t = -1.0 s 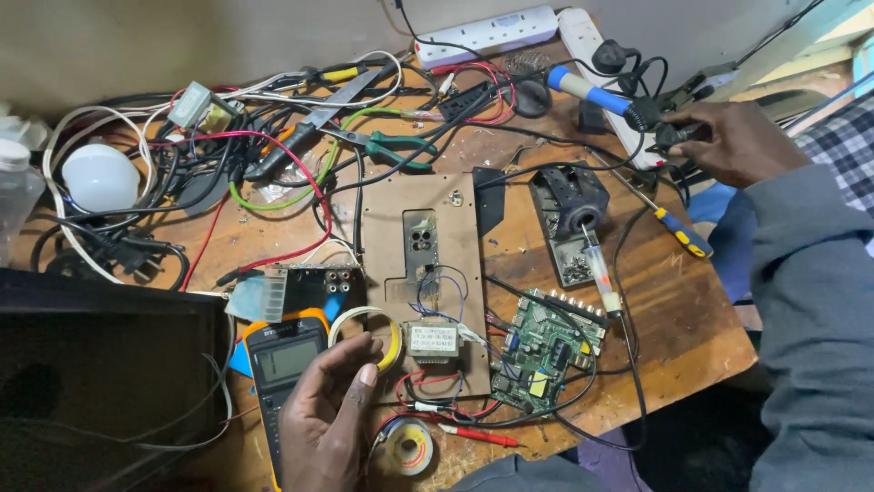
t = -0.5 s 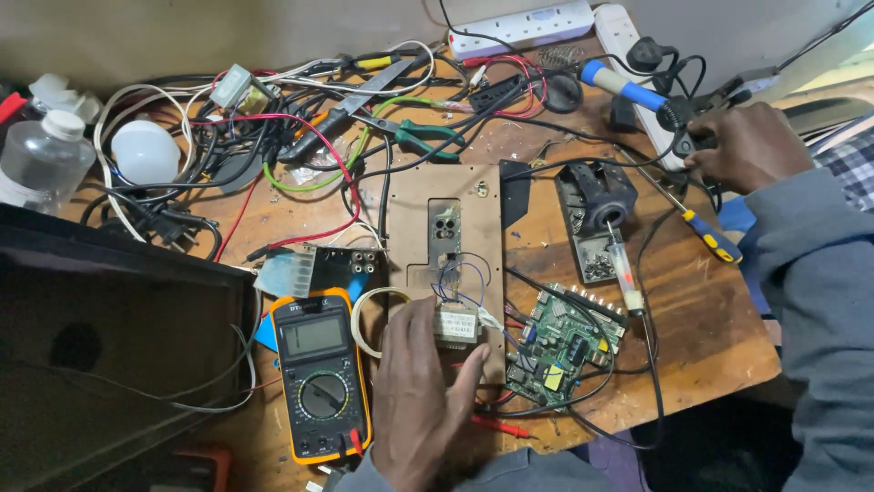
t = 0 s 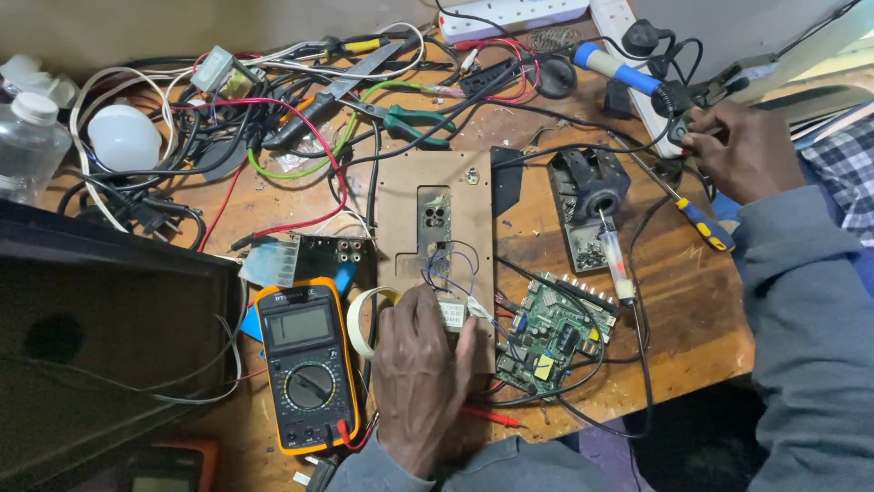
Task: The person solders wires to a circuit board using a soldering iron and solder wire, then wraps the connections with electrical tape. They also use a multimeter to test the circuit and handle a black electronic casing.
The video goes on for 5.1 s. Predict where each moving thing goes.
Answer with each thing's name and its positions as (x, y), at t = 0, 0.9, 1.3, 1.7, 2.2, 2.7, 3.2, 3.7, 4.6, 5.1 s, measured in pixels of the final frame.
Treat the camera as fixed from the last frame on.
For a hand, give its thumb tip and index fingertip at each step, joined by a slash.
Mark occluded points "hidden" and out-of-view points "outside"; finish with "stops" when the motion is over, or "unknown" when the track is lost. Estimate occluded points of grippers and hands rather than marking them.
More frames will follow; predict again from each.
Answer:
brown panel with transformer: (436, 257) (436, 257) (436, 257) (436, 257) (436, 257) (433, 270) (435, 268) (433, 267) (439, 276) (441, 277)
left hand: (471, 319)/(428, 289) (438, 318)/(420, 288) (422, 320)/(407, 287) (413, 356)/(405, 323) (406, 397)/(393, 369) (374, 405)/(367, 369) (392, 411)/(370, 368) (382, 394)/(372, 360) (400, 351)/(410, 357) (399, 351)/(408, 358)
right hand: (686, 140)/(691, 137) (746, 90)/(747, 112) (685, 141)/(709, 167) (713, 185)/(722, 144) (509, 315)/(501, 290) (492, 306)/(483, 281) (491, 303)/(486, 281) (500, 304)/(493, 272) (541, 344)/(515, 317) (529, 349)/(490, 326)

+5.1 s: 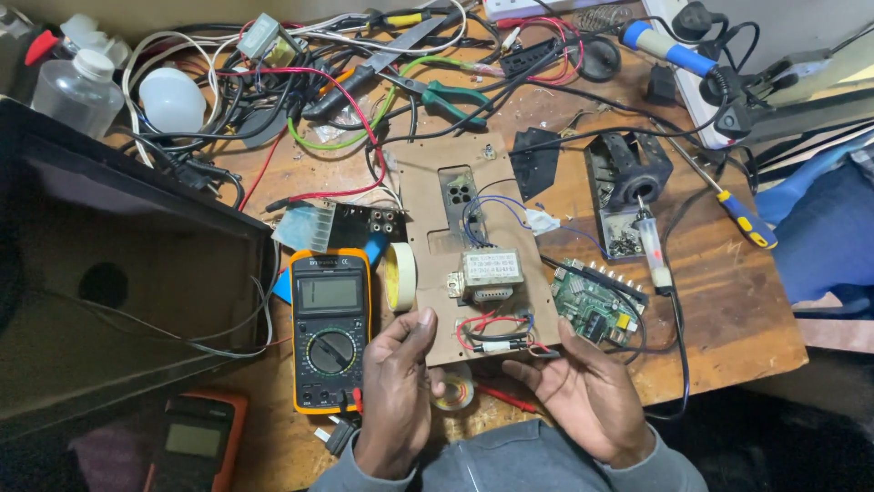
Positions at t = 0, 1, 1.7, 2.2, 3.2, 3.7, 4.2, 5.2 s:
brown panel with transformer: (475, 246) (470, 246) (468, 243) (465, 243) (461, 236) (456, 243) (455, 251) (450, 247)
left hand: (431, 314)/(439, 322) (475, 281)/(478, 264) (471, 280)/(475, 267) (465, 286)/(470, 272) (465, 280)/(470, 280) (465, 287)/(471, 292) (458, 296)/(453, 264) (453, 289)/(438, 272)
right hand: (561, 321)/(521, 298) (554, 330)/(521, 312) (549, 330)/(514, 323) (737, 136)/(760, 123) (710, 126)/(738, 101) (710, 128)/(744, 101) (713, 132)/(748, 102) (750, 120)/(778, 95)

